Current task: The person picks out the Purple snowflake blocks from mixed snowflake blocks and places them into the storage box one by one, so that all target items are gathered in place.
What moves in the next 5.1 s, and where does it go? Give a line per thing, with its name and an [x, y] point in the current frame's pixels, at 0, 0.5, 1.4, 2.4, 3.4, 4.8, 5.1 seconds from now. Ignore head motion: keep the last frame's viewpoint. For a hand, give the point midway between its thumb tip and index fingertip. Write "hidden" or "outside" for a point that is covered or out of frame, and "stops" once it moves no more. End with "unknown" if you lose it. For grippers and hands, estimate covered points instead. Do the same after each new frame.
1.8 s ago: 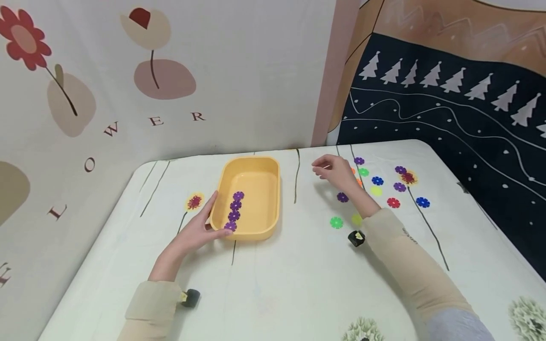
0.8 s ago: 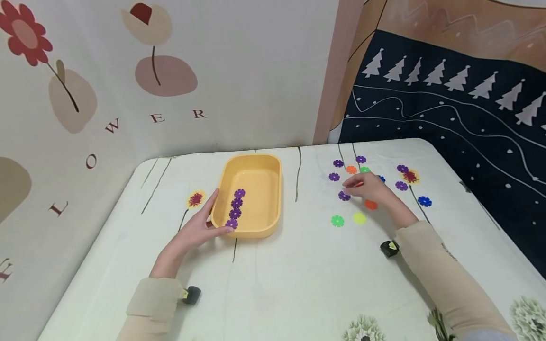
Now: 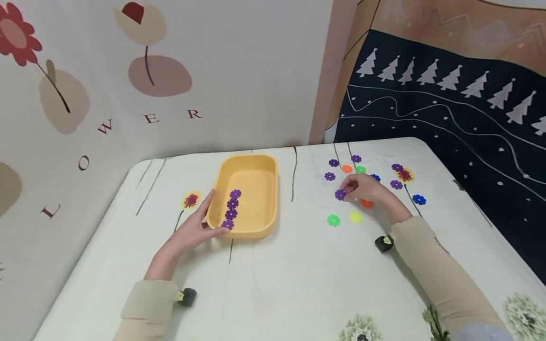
purple snowflake block: [340, 194] [342, 194] [293, 170] [238, 175] [240, 183] stops
right hand: [335, 194] [337, 191] [290, 166] [234, 173] [235, 181] [267, 151] [292, 150]

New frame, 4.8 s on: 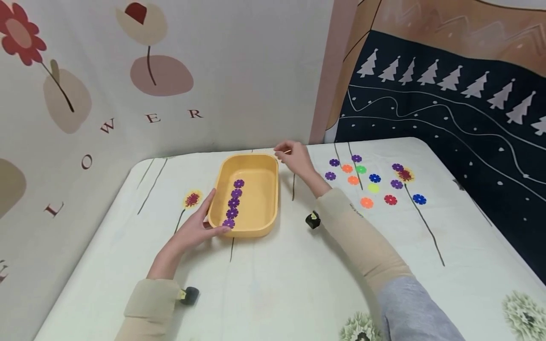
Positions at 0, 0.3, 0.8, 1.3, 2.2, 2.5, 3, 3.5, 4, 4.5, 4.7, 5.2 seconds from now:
purple snowflake block: [330, 176] [330, 176] [330, 176] [330, 176] [322, 175] [310, 173] [280, 179] [249, 194] [240, 216] [243, 223] stops
right hand: [268, 151] [292, 150] [320, 158] [325, 172] [317, 170] [305, 168] [274, 175] [244, 190] [231, 211] [234, 220] [234, 219] [231, 209]

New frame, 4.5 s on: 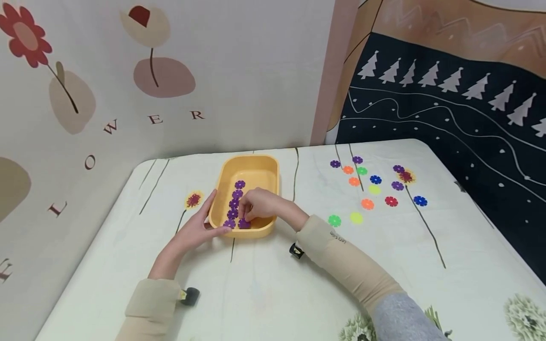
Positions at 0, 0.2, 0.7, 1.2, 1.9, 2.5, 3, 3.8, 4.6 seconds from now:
purple snowflake block: [398, 186] [398, 186] [398, 186] [398, 186] [398, 186] [398, 186] [396, 186] [393, 184] [345, 170]
right hand: [235, 220] [235, 220] [232, 209] [262, 184] [352, 161] [390, 172] [395, 181] [391, 179] [342, 166]

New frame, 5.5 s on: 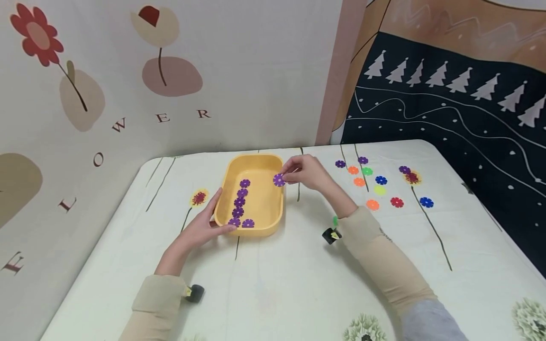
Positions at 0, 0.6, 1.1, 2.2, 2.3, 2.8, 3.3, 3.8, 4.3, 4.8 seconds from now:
purple snowflake block: [279, 180] [251, 198] [250, 208] stops
right hand: [275, 176] [245, 195] [244, 204] [245, 206] [245, 206] [243, 204] [240, 200] [245, 187] [271, 170] [312, 155]

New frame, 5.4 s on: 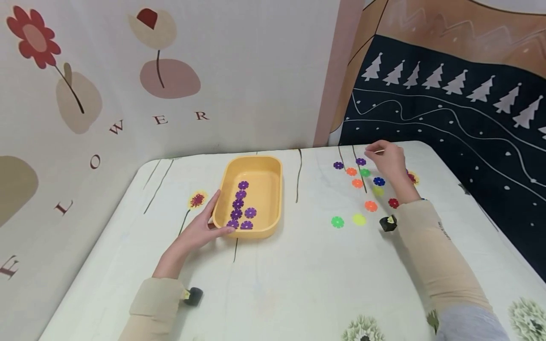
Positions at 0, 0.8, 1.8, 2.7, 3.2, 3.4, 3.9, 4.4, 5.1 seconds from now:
purple snowflake block: [403, 171] [403, 171] [402, 169] [388, 164] [358, 159] [345, 157] [303, 159] [261, 178] [252, 198]
right hand: [361, 150] [398, 156] [399, 167] [387, 160] [357, 155] [343, 153] [301, 154] [256, 174] [245, 194]

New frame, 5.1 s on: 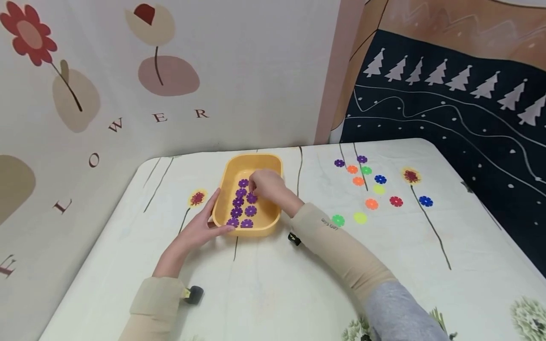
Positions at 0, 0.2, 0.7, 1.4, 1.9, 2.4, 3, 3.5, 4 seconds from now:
purple snowflake block: [340, 163] [340, 163] [340, 163] [340, 163] [340, 163] [339, 162] [331, 158] [293, 155] [256, 171]
right hand: [246, 193] [248, 193] [243, 186] [294, 150] [330, 150] [333, 162] [326, 155] [289, 152] [251, 168]

